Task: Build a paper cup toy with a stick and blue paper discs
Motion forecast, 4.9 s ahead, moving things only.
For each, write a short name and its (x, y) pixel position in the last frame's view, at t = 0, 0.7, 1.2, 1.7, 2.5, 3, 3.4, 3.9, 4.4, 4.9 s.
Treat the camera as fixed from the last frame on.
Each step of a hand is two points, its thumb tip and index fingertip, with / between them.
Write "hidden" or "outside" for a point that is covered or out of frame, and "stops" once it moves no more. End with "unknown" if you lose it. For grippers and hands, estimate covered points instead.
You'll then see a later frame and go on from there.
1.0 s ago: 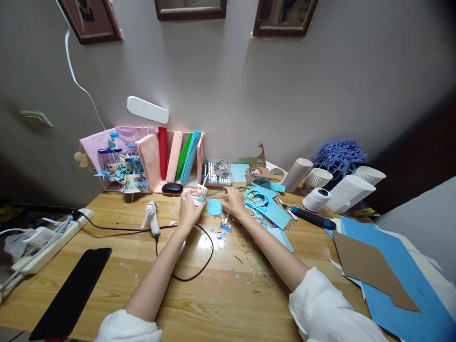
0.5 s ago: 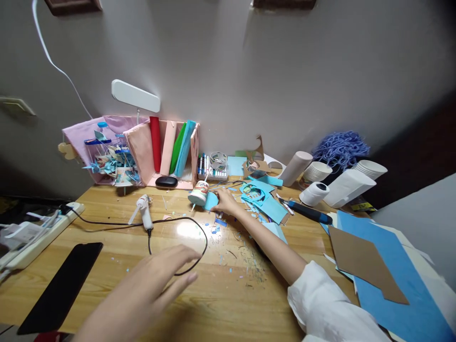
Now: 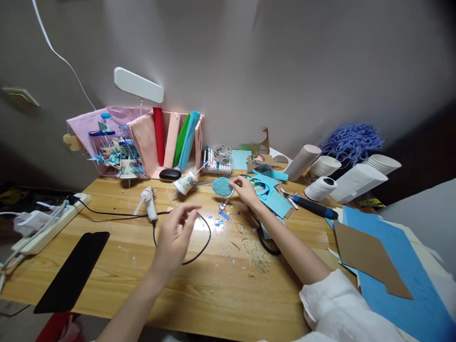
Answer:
blue paper disc: (222, 187) (222, 215) (227, 227) (227, 227) (227, 226) (229, 226) (232, 233) (230, 231) (235, 238) (235, 239)
black scissors: (264, 234) (269, 229) (266, 234) (264, 213) (261, 209) (271, 208) (273, 213) (271, 222) (266, 226) (250, 226)
left hand: (203, 213)/(203, 205) (227, 216)/(223, 214) (107, 257)/(78, 252) (98, 260)/(65, 251) (240, 247)/(230, 213) (236, 239)/(228, 213) (236, 245)/(229, 214) (228, 225)/(227, 228) (228, 231)/(227, 231) (228, 233)/(227, 232)
right hand: (228, 182)/(228, 183) (277, 221)/(276, 219) (271, 242)/(276, 237) (262, 217)/(260, 214) (270, 218)/(268, 211) (271, 223)/(276, 203) (272, 217)/(275, 212) (279, 215)/(276, 215) (268, 215)/(265, 229) (249, 218)/(247, 232)

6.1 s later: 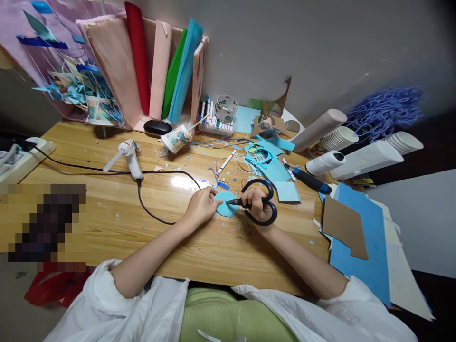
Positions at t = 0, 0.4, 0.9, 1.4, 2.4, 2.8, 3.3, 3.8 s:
blue paper disc: (226, 203) (226, 204) (226, 203) (225, 204) (226, 200) (226, 199) (220, 190) (220, 188)
black scissors: (253, 201) (268, 198) (253, 199) (245, 201) (261, 213) (260, 225) (276, 205) (260, 203)
left hand: (222, 201)/(218, 197) (222, 201)/(219, 196) (222, 202)/(218, 197) (221, 202)/(219, 197) (223, 193)/(225, 195) (222, 192)/(225, 196) (218, 186)/(218, 188) (216, 184)/(215, 184)
right hand: (254, 189)/(250, 206) (278, 188)/(271, 204) (254, 189)/(252, 204) (241, 187)/(237, 202) (269, 210)/(260, 219) (261, 231)/(258, 236) (295, 198)/(281, 206) (272, 204)/(266, 206)

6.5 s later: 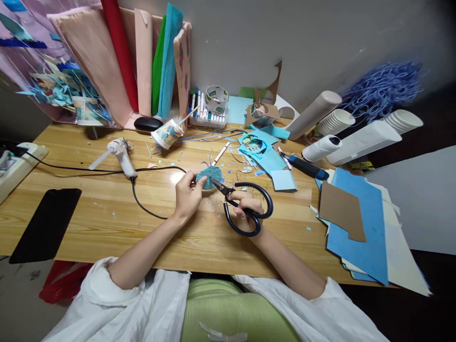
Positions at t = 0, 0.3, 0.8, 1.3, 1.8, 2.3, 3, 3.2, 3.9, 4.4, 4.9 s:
blue paper disc: (209, 178) (210, 177) (207, 174) (202, 175) (206, 184) (207, 188) (205, 187) (209, 192) (205, 187) stops
black scissors: (239, 202) (248, 196) (242, 192) (250, 193) (244, 195) (246, 195) (236, 199) (239, 201) (236, 198) stops
left hand: (206, 178)/(206, 179) (208, 179)/(206, 180) (204, 175)/(203, 175) (201, 171)/(201, 170) (205, 173)/(209, 173) (209, 177)/(211, 178) (206, 176)/(209, 180) (210, 181)/(214, 184) (206, 176)/(209, 178) stops
right hand: (235, 210)/(236, 215) (250, 196)/(245, 196) (238, 201)/(235, 195) (249, 201)/(246, 195) (245, 203)/(240, 196) (250, 201)/(243, 198) (234, 203)/(231, 201) stops

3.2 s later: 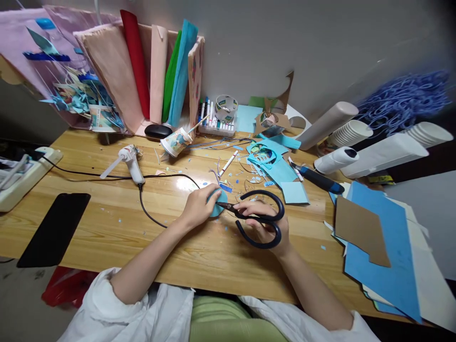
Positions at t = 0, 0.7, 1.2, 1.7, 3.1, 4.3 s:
blue paper disc: (217, 202) (213, 197) (213, 196) (213, 197) (214, 195) (221, 189)
black scissors: (249, 216) (246, 212) (246, 212) (244, 210) (247, 210) (250, 194)
right hand: (243, 221)/(241, 216) (245, 217)/(239, 214) (244, 218)/(239, 215) (244, 217)/(238, 214) (248, 216)/(241, 212) (249, 203)/(237, 203)

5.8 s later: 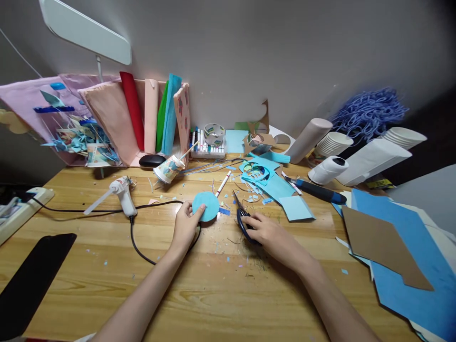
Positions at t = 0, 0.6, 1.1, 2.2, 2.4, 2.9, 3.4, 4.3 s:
blue paper disc: (205, 206) (209, 204) (208, 205) (209, 207) (211, 213) (214, 224) (216, 230) (231, 225)
black scissors: (243, 218) (253, 220) (259, 218) (253, 228) (245, 231) (241, 231) (245, 233) (257, 224)
left hand: (207, 205)/(202, 205) (208, 206)/(204, 206) (208, 206)/(203, 206) (204, 204)/(205, 204) (204, 205)/(209, 208) (211, 210)/(214, 220) (215, 213)/(217, 223) (233, 231)/(231, 224)
right hand: (251, 232)/(248, 242) (259, 225)/(252, 236) (250, 226)/(260, 224) (242, 239)/(250, 225) (238, 242)/(244, 222) (238, 242)/(241, 227) (241, 242)/(246, 232) (239, 228)/(248, 227)

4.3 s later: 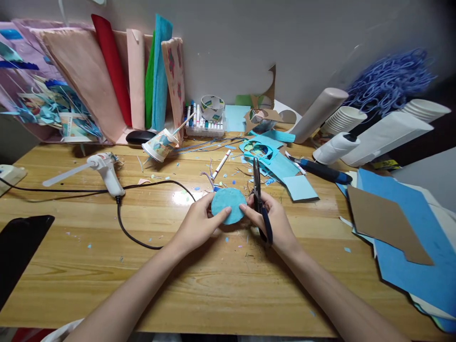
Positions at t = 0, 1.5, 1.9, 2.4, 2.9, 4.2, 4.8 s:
black scissors: (259, 201) (260, 203) (261, 190) (256, 195) (256, 196) (251, 200) (241, 209)
left hand: (231, 209)/(230, 202) (230, 212)/(232, 207) (224, 205)/(221, 189) (116, 268)/(140, 235) (29, 256)/outside (201, 185)/(208, 191) (214, 203)/(210, 209)
right hand: (238, 205)/(248, 205) (236, 210)/(247, 208) (253, 194)/(258, 194) (253, 198)/(261, 193) (252, 201)/(260, 197) (249, 203)/(253, 189) (237, 220)/(242, 196)

